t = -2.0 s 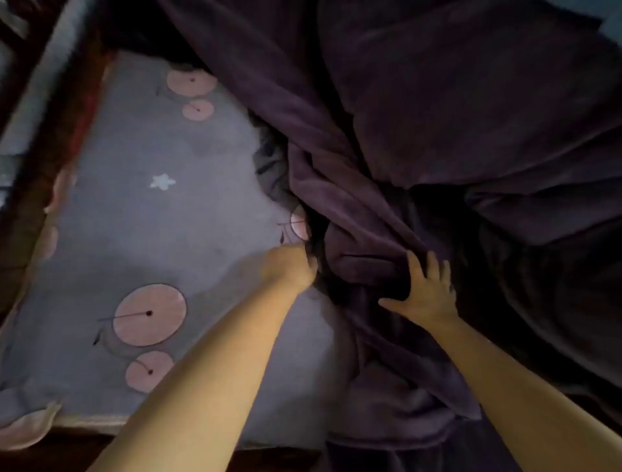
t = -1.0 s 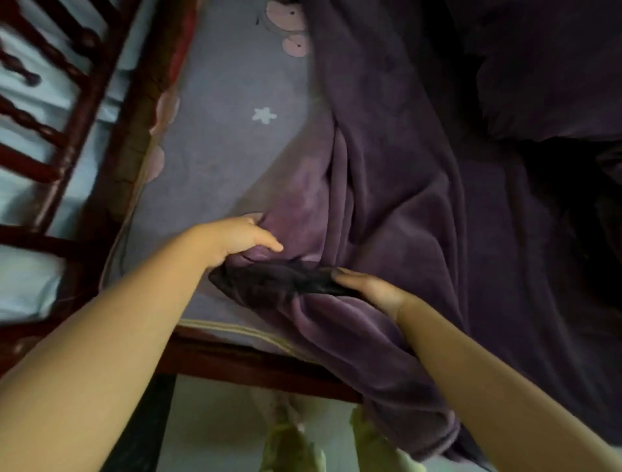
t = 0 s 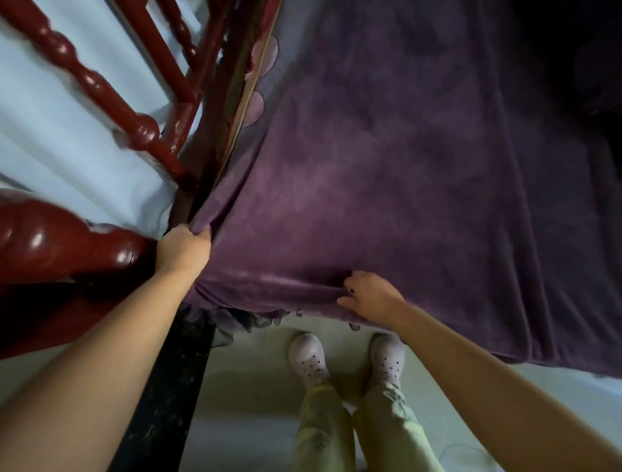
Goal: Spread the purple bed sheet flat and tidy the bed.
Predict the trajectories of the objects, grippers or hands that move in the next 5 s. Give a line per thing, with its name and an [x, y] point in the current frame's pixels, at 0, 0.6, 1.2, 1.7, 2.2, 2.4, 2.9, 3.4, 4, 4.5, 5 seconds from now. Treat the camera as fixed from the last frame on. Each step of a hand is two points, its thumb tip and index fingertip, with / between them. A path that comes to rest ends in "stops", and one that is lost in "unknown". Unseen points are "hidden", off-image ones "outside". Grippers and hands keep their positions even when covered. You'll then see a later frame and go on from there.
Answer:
purple bed sheet: [408, 175] [409, 168] [399, 115] [377, 117] [377, 123] [378, 132] [383, 144] [373, 129] [393, 144] [384, 139] [379, 146]
left hand: [204, 226]/[194, 236] [189, 248]/[185, 227] [249, 216]/[227, 218] [256, 200]/[257, 207] [206, 260]/[210, 259] [204, 247]/[191, 243] [259, 276]/[254, 279] [216, 291]/[211, 279] [228, 266]/[194, 242] [229, 174]/[223, 188] [213, 235]/[213, 214]
right hand: [339, 293]/[347, 284] [308, 301]/[307, 309] [311, 166]/[302, 168] [269, 146]/[262, 130] [232, 149]/[215, 140] [239, 158]/[221, 126] [266, 195]/[268, 153] [246, 183]/[248, 182] [266, 179]/[250, 154] [289, 175]/[277, 143] [292, 190]/[279, 172]

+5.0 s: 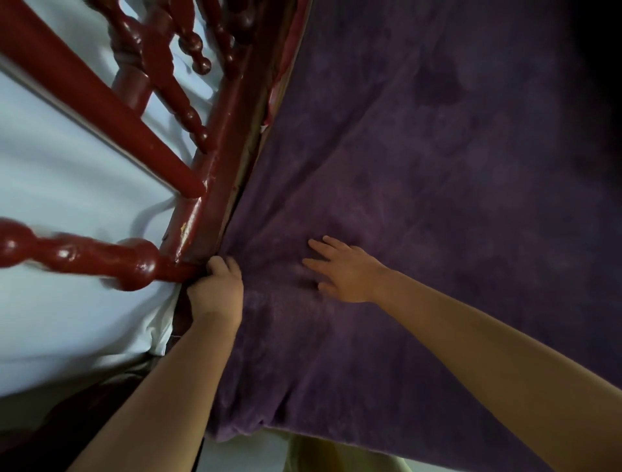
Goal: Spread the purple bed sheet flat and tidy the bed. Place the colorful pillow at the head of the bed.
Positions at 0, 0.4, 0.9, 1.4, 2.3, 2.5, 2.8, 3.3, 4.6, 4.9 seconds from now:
purple bed sheet: [423, 229] [447, 173] [449, 89] [438, 74] [425, 64] [425, 53] [419, 54] [425, 68] outside outside
left hand: [223, 331]/[223, 299] [273, 192]/[267, 182] [330, 74]/[305, 63] [303, 26]/[289, 33] outside outside outside [310, 37]/[305, 22] unknown
right hand: [317, 280]/[301, 252] [362, 197]/[348, 185] [389, 90]/[388, 80] [382, 56]/[384, 61] [379, 14]/[377, 3] [378, 2]/outside [361, 10]/[365, 7] [363, 40]/[372, 21] unknown

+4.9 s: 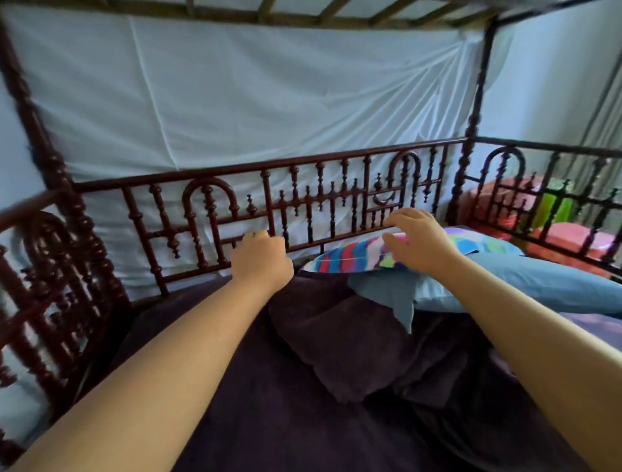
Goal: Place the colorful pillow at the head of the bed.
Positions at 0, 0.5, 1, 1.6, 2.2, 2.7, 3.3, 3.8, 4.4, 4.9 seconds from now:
colorful feather-print pillow: [428, 248] [428, 248] [415, 248] [430, 223] [459, 305] [426, 290] [434, 281] [398, 272] [171, 380] [112, 353]
left hand: [279, 249]/[274, 248] [370, 236]/[361, 239] [377, 242]/[358, 246] [372, 215]/[358, 235] [398, 266]/[380, 271] [359, 277]/[336, 291] [367, 261]/[351, 273] [288, 252]/[278, 269] [38, 350]/[43, 373] [29, 353]/[31, 380]
right hand: [383, 234]/[383, 223] [452, 226]/[453, 237] [422, 232]/[430, 251] [442, 203]/[443, 199] [534, 298]/[530, 303] [454, 251]/[468, 256] [466, 241]/[475, 251] [426, 221]/[432, 226] [258, 298]/[277, 303] [199, 327]/[221, 303]

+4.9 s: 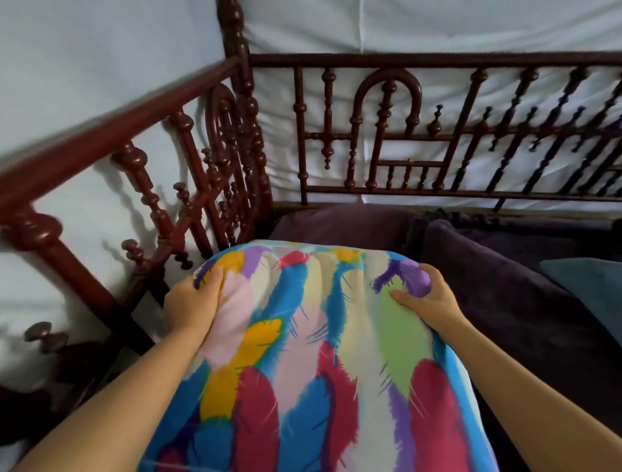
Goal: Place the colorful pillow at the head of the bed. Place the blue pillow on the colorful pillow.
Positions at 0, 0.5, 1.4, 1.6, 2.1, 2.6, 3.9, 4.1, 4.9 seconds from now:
colorful feather-print pillow: [316, 331] [304, 270] [301, 272] [315, 256] stops
blue pillow: [593, 292] [593, 292] [593, 292] [593, 292] [593, 292] [593, 292] outside outside outside
left hand: [213, 262]/[211, 288] [250, 244]/[228, 245] [260, 337]/[281, 300] [282, 327]/[289, 306] [336, 251]/[337, 233] outside/[605, 225] outside outside outside
right hand: [387, 295]/[412, 267] [343, 256]/[349, 240] [348, 347]/[361, 322] [360, 352]/[366, 337] [401, 266]/[397, 238] outside outside outside outside

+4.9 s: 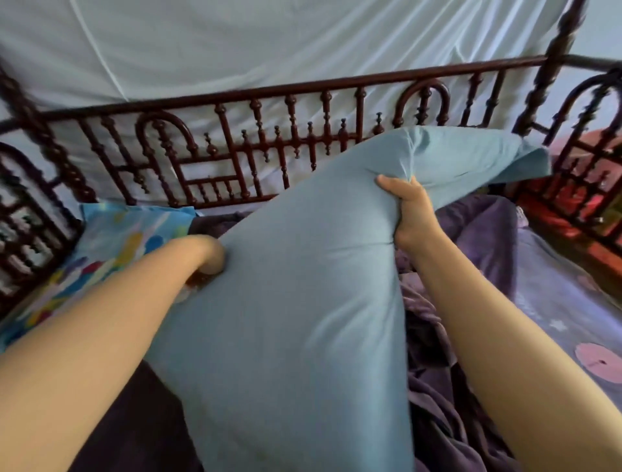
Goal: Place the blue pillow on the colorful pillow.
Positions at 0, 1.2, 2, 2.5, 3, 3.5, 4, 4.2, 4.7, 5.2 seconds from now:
blue pillow: [321, 282] [347, 356] [60, 443] outside outside outside outside outside [69, 383] [69, 383]
left hand: [209, 270]/[201, 283] [256, 291]/[237, 309] outside outside outside outside outside outside outside [21, 381]/[31, 380]
right hand: [370, 182]/[368, 167] [428, 269]/[431, 288] [117, 336]/[132, 360] [41, 344]/[44, 368] outside [4, 464]/[50, 462] outside outside outside/[45, 448] [103, 406]/[128, 385]

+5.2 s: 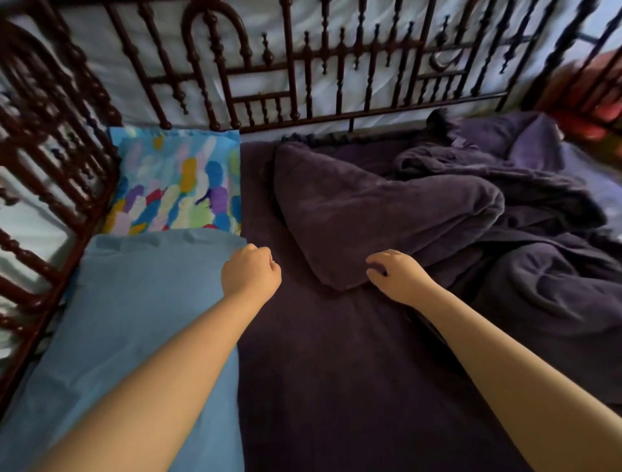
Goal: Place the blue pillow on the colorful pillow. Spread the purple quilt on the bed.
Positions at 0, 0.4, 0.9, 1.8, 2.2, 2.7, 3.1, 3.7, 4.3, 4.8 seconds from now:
purple bed sheet: [335, 375] [335, 375] [335, 375] [335, 375] outside outside outside outside outside outside
left hand: [267, 258]/[264, 262] [298, 209]/[295, 215] [346, 212]/[344, 219] [534, 210]/[526, 215] [568, 252]/[549, 247] outside outside outside outside outside
right hand: [366, 269]/[366, 256] [402, 211]/[399, 202] [461, 195]/[454, 189] [614, 248]/[612, 241] outside outside outside outside outside outside

